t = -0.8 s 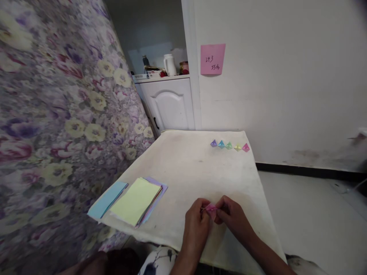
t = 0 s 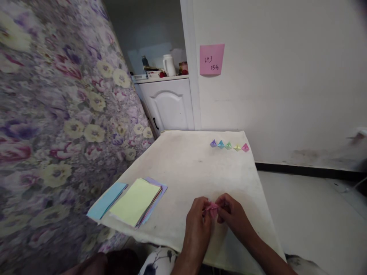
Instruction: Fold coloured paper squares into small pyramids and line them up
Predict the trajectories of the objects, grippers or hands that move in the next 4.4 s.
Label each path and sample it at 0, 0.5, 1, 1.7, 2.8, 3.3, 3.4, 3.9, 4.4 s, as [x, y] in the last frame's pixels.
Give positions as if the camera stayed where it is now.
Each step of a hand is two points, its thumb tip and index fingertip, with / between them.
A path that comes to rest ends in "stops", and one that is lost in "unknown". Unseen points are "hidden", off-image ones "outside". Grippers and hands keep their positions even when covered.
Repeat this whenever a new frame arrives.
pink folded paper pyramid: [213, 209] [213, 208] [213, 208] [216, 215] [211, 217] hidden hidden hidden [208, 216]
left hand: [208, 211]/[213, 206] [210, 210]/[215, 213] [209, 210]/[216, 215] [210, 214]/[213, 219] [204, 210]/[209, 210] [207, 209]/[209, 212] [207, 209]/[209, 213] [207, 208]/[210, 212] [202, 211]/[206, 217]
right hand: [217, 208]/[219, 207] [216, 207]/[217, 208] [217, 206]/[216, 207] [223, 211]/[220, 213] [213, 213]/[214, 215] stops

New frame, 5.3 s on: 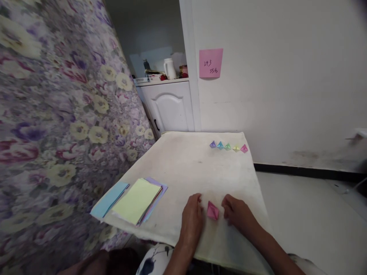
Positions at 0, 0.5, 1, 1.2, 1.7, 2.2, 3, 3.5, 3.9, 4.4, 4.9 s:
pink folded paper pyramid: [213, 212] [214, 218] [211, 219] [215, 213] hidden hidden [219, 213] [215, 212] [214, 210] [220, 213] [223, 212]
left hand: [197, 204]/[202, 196] [204, 202]/[209, 194] [200, 209]/[207, 206] [201, 208]/[208, 206] [212, 209]/[213, 212] [212, 209]/[214, 212] [204, 208]/[208, 207] [206, 211]/[210, 213] [206, 211]/[210, 214] [206, 206]/[211, 207] [220, 210]/[224, 212]
right hand: [226, 207]/[223, 210] [227, 207]/[224, 208] [216, 218]/[214, 221] [217, 209]/[218, 215] [220, 208]/[219, 215] [220, 207]/[220, 215] [230, 202]/[226, 204] [220, 208]/[221, 215] [219, 207]/[219, 213] [232, 198]/[229, 199] [234, 197]/[232, 200]

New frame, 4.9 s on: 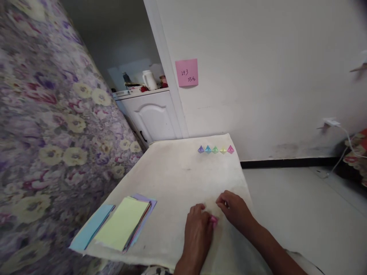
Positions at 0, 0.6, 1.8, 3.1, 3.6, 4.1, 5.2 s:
pink folded paper pyramid: [213, 221] [207, 205] [198, 175] [193, 148] [193, 148] [195, 151] [195, 151]
left hand: [210, 220]/[213, 221] [204, 200]/[205, 209] [195, 174]/[194, 177] [193, 146]/[191, 148] [194, 145]/[191, 147] [175, 164]/[175, 168] [134, 243]/[129, 231]
right hand: [222, 203]/[220, 207] [229, 198]/[228, 202] [226, 203]/[224, 206] unknown

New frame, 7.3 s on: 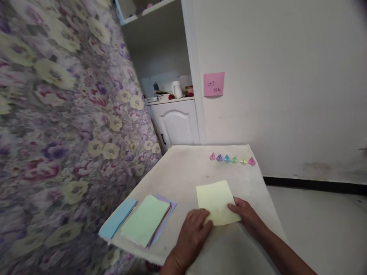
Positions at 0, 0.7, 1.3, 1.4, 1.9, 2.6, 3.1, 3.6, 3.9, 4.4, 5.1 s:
yellow paper square: [217, 203] [224, 192] [227, 191] [227, 192] [226, 188] [225, 199] [225, 195] [226, 206] [230, 214] [225, 211] [226, 197]
left hand: [208, 226]/[214, 223] [215, 189]/[216, 192] [214, 189]/[205, 179] [217, 191]/[211, 181] [214, 192]/[216, 192] [215, 190]/[215, 192] [216, 191]/[218, 186] [219, 194]/[219, 197] [221, 193]/[220, 195] [226, 200]/[229, 201] [214, 189]/[216, 188]
right hand: [229, 205]/[222, 202] [236, 189]/[230, 187] [238, 188]/[233, 186] [238, 189]/[234, 186] [235, 192]/[235, 190] [235, 196]/[234, 192] [235, 192]/[234, 188] [234, 196]/[231, 193] [230, 200]/[232, 204] [232, 196]/[233, 198] [237, 192]/[237, 196]

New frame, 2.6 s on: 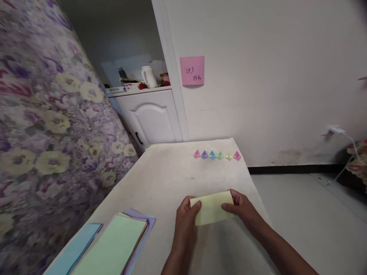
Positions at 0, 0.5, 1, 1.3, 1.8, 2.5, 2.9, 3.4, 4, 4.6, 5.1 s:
yellow paper square: [212, 208] [212, 202] [214, 217] [219, 227] [213, 222] [213, 205] [208, 204] [205, 204] [208, 202] [207, 202] [206, 199]
left hand: [201, 201]/[200, 203] [201, 203]/[203, 194] [205, 205]/[205, 208] [207, 205]/[207, 206] [214, 212]/[218, 210] [199, 200]/[201, 198] [211, 206]/[215, 204] [210, 207]/[213, 218] [209, 206]/[212, 219] [208, 207]/[210, 219] [208, 207]/[217, 218]
right hand: [224, 206]/[222, 199] [223, 200]/[221, 194] [222, 206]/[219, 201] [219, 212]/[221, 215] [221, 206]/[221, 207] [226, 199]/[226, 203] [222, 202]/[225, 206] [228, 198]/[229, 206] [228, 196]/[230, 204] [224, 211]/[218, 210] [223, 206]/[224, 209]

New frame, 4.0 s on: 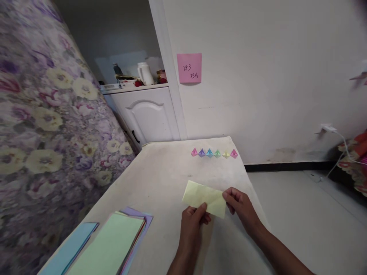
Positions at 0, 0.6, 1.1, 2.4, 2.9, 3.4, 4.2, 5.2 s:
yellow paper square: [205, 199] [203, 199] [203, 196] [210, 197] [212, 198] [209, 210] [216, 219] [216, 221]
left hand: [206, 203]/[209, 216] [204, 203]/[207, 215] [205, 204]/[214, 214] [211, 208]/[210, 218] [212, 209]/[210, 217] [200, 202]/[203, 201] [210, 208]/[213, 215] [205, 203]/[205, 213]
right hand: [225, 192]/[226, 200] [220, 208]/[214, 206] [219, 202]/[221, 205] [219, 202]/[220, 206] [220, 203]/[221, 206] [216, 214]/[218, 216] [217, 219]/[223, 224] [219, 218]/[224, 219]

